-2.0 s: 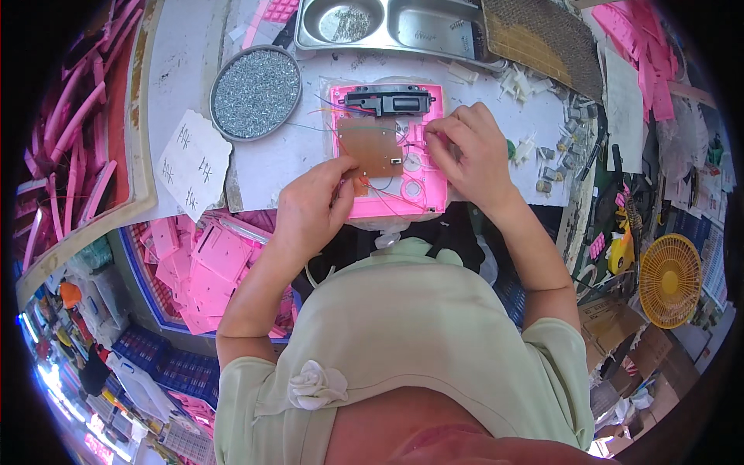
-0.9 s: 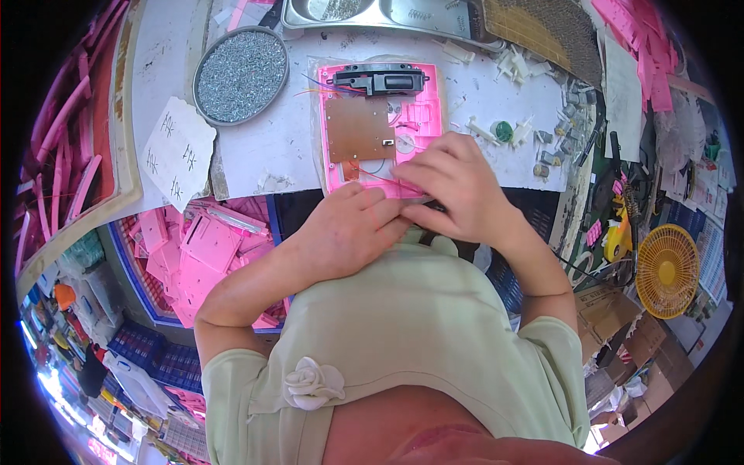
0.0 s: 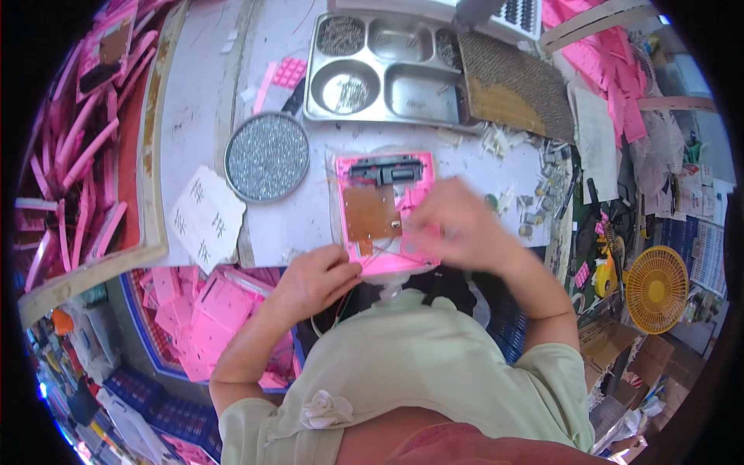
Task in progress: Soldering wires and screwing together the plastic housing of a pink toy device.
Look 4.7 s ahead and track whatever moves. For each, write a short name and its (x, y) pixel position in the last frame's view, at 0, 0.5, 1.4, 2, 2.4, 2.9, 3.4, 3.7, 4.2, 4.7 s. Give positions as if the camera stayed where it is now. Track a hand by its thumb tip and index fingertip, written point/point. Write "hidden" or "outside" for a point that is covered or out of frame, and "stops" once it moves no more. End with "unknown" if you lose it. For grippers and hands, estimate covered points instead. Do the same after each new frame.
white plastic latch piece: hidden hidden hidden hidden hidden (521, 156) (524, 204) (431, 222) (429, 273) (475, 242)
left hand: (356, 281)/(354, 271) (361, 284)/(361, 273) (356, 279)/(359, 267) (352, 281)/(355, 270) (350, 280)/(352, 270) (385, 164)/(385, 152) (442, 126)/(442, 122) (405, 222)/(415, 214) (410, 268)/(415, 276) (390, 187)/(391, 158)
right hand: (418, 242)/(417, 227) outside (426, 249)/(426, 239) (418, 253)/(418, 242) (512, 167)/(514, 162) (515, 156)/(523, 154) (515, 208)/(521, 196) (449, 238)/(453, 221) (440, 289)/(430, 267) (478, 261)/(473, 231)

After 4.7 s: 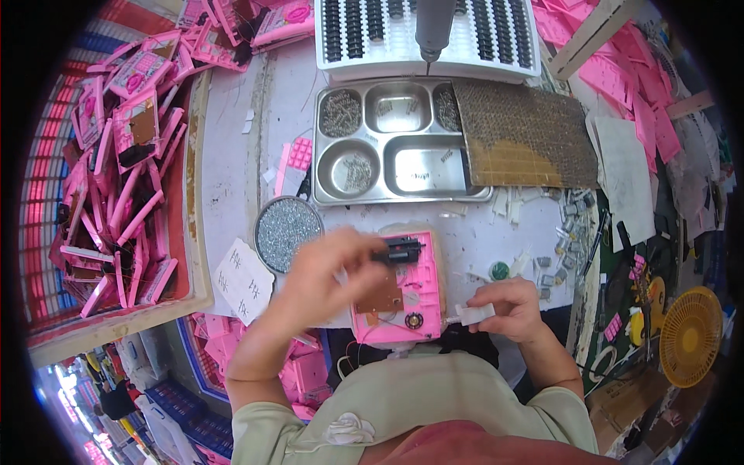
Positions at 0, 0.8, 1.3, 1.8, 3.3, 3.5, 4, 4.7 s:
white plastic latch piece: (474, 314) (479, 298) (489, 301) (504, 300) (418, 301) (411, 299) (423, 299) (423, 299)
left hand: (379, 275)/(380, 247) (363, 85)/(354, 55) (368, 79)/(354, 59) (411, 301)/(419, 295) (392, 280)/(388, 278) (391, 280)/(388, 280) (361, 293)/(363, 283) (469, 299)/(463, 290)
right hand: (476, 333)/(471, 305) (481, 316)/(475, 288) (489, 317)/(484, 290) (507, 312)/(501, 282) (434, 303)/(430, 293) (426, 304)/(421, 292) (556, 201)/(561, 188) (483, 316)/(489, 302)

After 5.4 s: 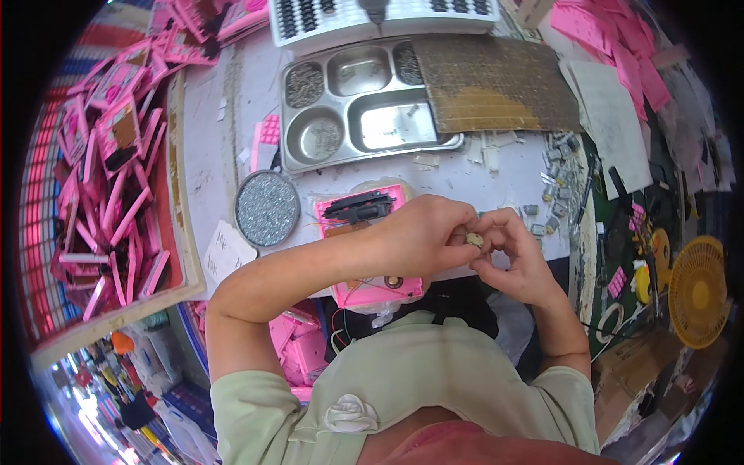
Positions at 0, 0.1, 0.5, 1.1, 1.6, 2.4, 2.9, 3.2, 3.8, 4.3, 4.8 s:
small silver motor: (477, 238) (478, 240) (528, 205) (534, 206) (531, 211) (526, 217) (517, 215) (502, 217) (485, 219) (417, 260) (408, 267)
left hand: (469, 255)/(464, 241) (468, 262)/(467, 244) (431, 181)/(432, 162) (388, 166)/(383, 159) (427, 110)/(424, 102) (447, 92)/(436, 90) (445, 89)/(438, 81) (444, 72)/(444, 65) (412, 247)/(423, 240) (401, 277)/(399, 249) (395, 278)/(389, 257)
right hand: (476, 263)/(473, 228) (478, 264)/(474, 226) (524, 226)/(527, 187) (527, 227)/(530, 188) (524, 232)/(530, 192) (521, 237)/(524, 197) (513, 236)/(514, 195) (505, 237)/(499, 205) (492, 227)/(484, 206) (418, 281)/(402, 242) (413, 280)/(399, 255)

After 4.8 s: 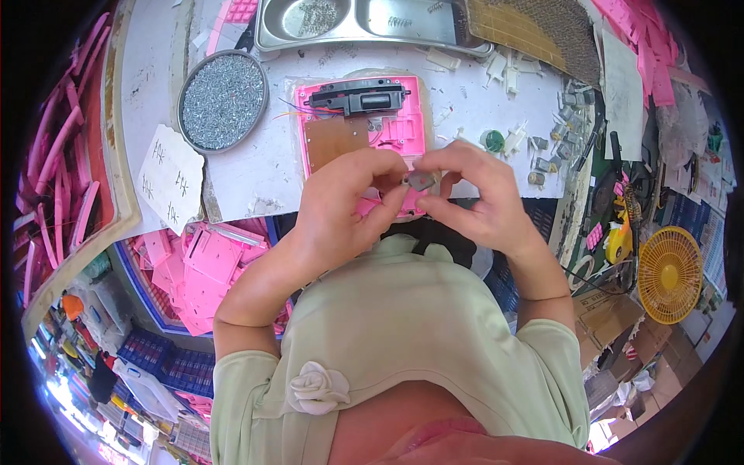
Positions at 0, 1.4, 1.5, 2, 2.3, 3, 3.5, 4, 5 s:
small silver motor: (421, 179) (404, 129) (405, 129) (406, 130) hidden hidden hidden hidden hidden
left hand: (398, 192)/(399, 163) (329, 140)/(322, 118) (329, 141)/(323, 120) (327, 155)/(321, 145) (310, 128)/(303, 116) (317, 158)/(314, 136) (338, 140)/(331, 123) (354, 138)/(352, 125) (328, 130)/(328, 126)
right hand: (423, 196)/(416, 162) (407, 141)/(415, 120) (408, 141)/(415, 120) (415, 141)/(418, 117) (366, 132)/(356, 112) (392, 136)/(380, 125) (391, 133)/(381, 121) (378, 138)/(370, 124) (359, 139)/(351, 128)

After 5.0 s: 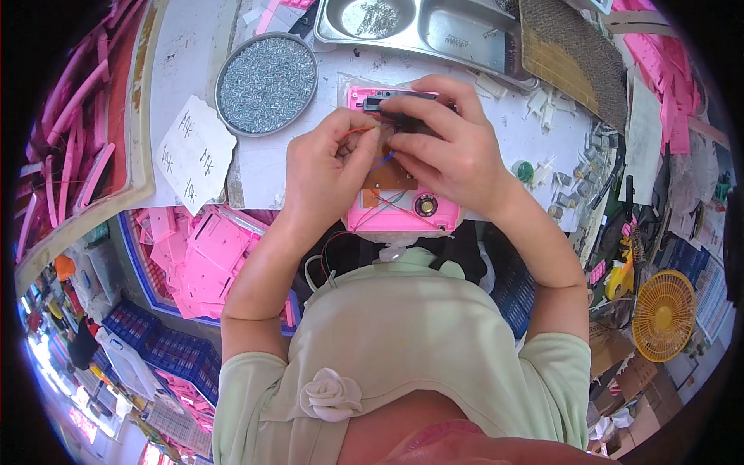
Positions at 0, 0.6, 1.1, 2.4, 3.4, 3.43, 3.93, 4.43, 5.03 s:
black soldering iron: hidden hidden hidden hidden (620, 331) (621, 303) (532, 211) (519, 217) (529, 220)
left hand: (375, 135)/(374, 131) (378, 154)/(375, 150) (375, 149)/(375, 142) (430, 144)/(429, 138) (430, 155)/(435, 145) stops
right hand: (405, 150)/(402, 138) (368, 116)/(359, 106) (403, 143)/(389, 130) (468, 167)/(476, 159) (625, 305)/(623, 305) (621, 298)/(620, 297) (506, 208)/(525, 194) (493, 213)/(515, 199) (507, 217)/(532, 205)

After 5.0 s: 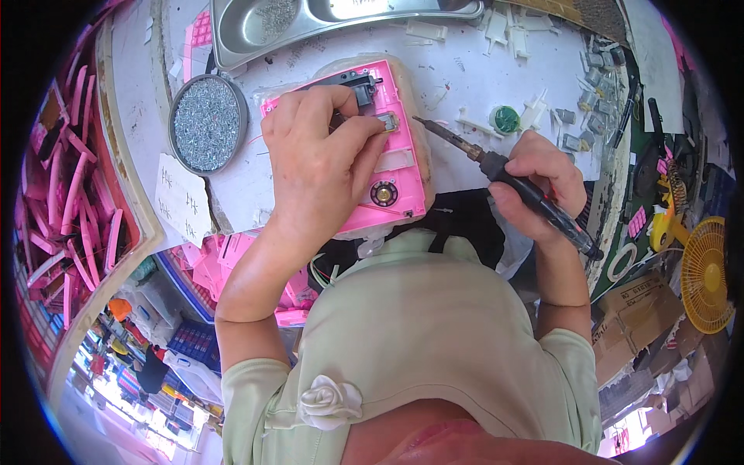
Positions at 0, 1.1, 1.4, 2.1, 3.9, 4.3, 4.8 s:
black soldering iron: (514, 184) (499, 176) (494, 173) (505, 175) (498, 137) (375, 85) (404, 105)
left hand: (374, 140)/(374, 129) (366, 130)/(374, 120) (368, 129)/(376, 119) (372, 131)/(374, 122) (299, 135)/(294, 132) (327, 130)/(329, 118) (319, 132)/(317, 126)
right hand: (485, 184)/(511, 164) (464, 176)/(487, 153) (460, 175)/(482, 152) (475, 175)/(498, 156) (462, 141)/(488, 108) (341, 117)/(326, 53) (357, 123)/(355, 64)

